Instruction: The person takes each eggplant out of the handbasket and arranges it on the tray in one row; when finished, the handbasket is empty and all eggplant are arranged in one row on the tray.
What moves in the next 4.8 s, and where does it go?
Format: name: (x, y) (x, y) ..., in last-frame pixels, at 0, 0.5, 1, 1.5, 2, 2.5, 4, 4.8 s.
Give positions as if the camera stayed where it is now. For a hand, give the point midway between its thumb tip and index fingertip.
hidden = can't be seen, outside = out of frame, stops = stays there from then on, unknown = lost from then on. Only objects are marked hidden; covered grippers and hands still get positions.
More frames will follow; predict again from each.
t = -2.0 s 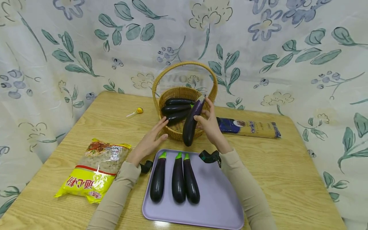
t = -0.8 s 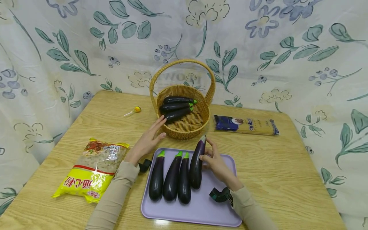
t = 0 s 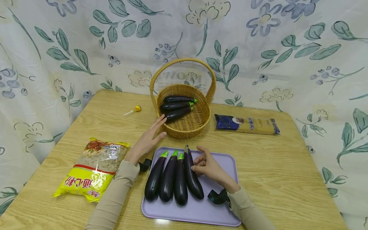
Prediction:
dark eggplant with green stem: (178, 114) (178, 114) (178, 114) (178, 114) (178, 114) (178, 114) (173, 116) (183, 100)
right hand: (191, 157) (193, 154) (203, 127) (197, 111) (190, 102) (190, 99) (176, 105) (189, 95)

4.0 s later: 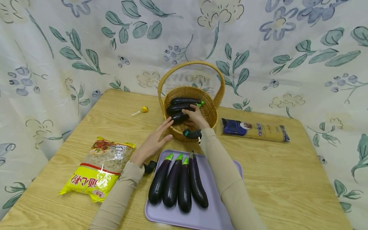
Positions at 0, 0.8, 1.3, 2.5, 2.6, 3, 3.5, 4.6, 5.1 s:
dark eggplant with green stem: (181, 118) (191, 103) (196, 110) (208, 139) (208, 142) (213, 156) (214, 174) (211, 185) (211, 186)
right hand: (183, 107) (198, 98) (202, 101) (207, 120) (208, 124) (211, 137) (210, 155) (203, 161) (211, 136)

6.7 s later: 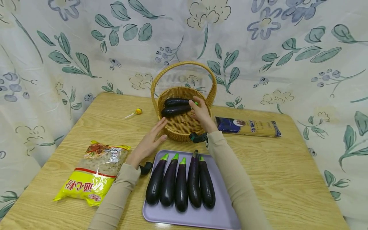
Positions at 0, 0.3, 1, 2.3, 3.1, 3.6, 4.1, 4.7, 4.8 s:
dark eggplant with green stem: (177, 111) (177, 111) (177, 111) (173, 109) (174, 105) (180, 106) (189, 106) (217, 130) (222, 137)
right hand: (188, 98) (186, 100) (180, 100) (184, 102) (183, 102) (181, 94) (187, 91) (212, 110) (218, 116)

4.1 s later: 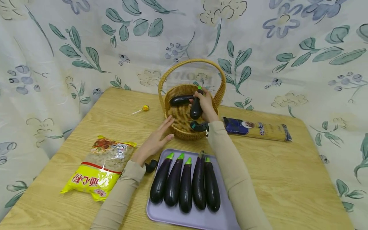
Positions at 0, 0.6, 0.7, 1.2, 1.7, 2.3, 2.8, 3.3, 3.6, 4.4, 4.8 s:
dark eggplant with green stem: (197, 105) (226, 132) (232, 140) (232, 166) (230, 175) (229, 178) (230, 187) (225, 189) stops
right hand: (196, 89) (221, 110) (227, 116) (227, 140) (223, 149) (221, 155) (223, 162) (227, 147) (223, 136) (205, 108) (201, 104)

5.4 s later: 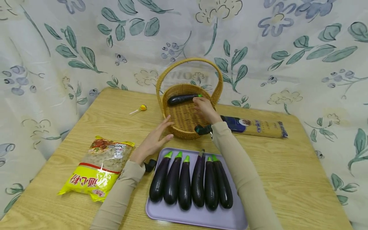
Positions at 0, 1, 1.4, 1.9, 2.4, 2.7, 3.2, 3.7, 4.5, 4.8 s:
dark eggplant with green stem: (182, 99) (182, 99) (182, 99) (181, 99) (181, 99) (181, 99) (178, 92) (178, 92) (175, 101) (173, 103)
right hand: (190, 98) (189, 96) (189, 95) (188, 94) (187, 94) (188, 94) (183, 91) (184, 91) (185, 94) (180, 95)

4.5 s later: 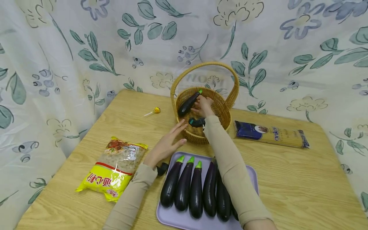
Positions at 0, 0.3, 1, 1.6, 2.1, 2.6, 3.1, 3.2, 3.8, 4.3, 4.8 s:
dark eggplant with green stem: (189, 104) (187, 106) (184, 113) (198, 107) (212, 110) (226, 122) (248, 148) (254, 155) (261, 181) (259, 185) (259, 193)
right hand: (199, 97) (194, 98) (183, 104) (195, 97) (210, 96) (224, 107) (247, 131) (252, 138) (255, 160) (255, 163) (253, 171)

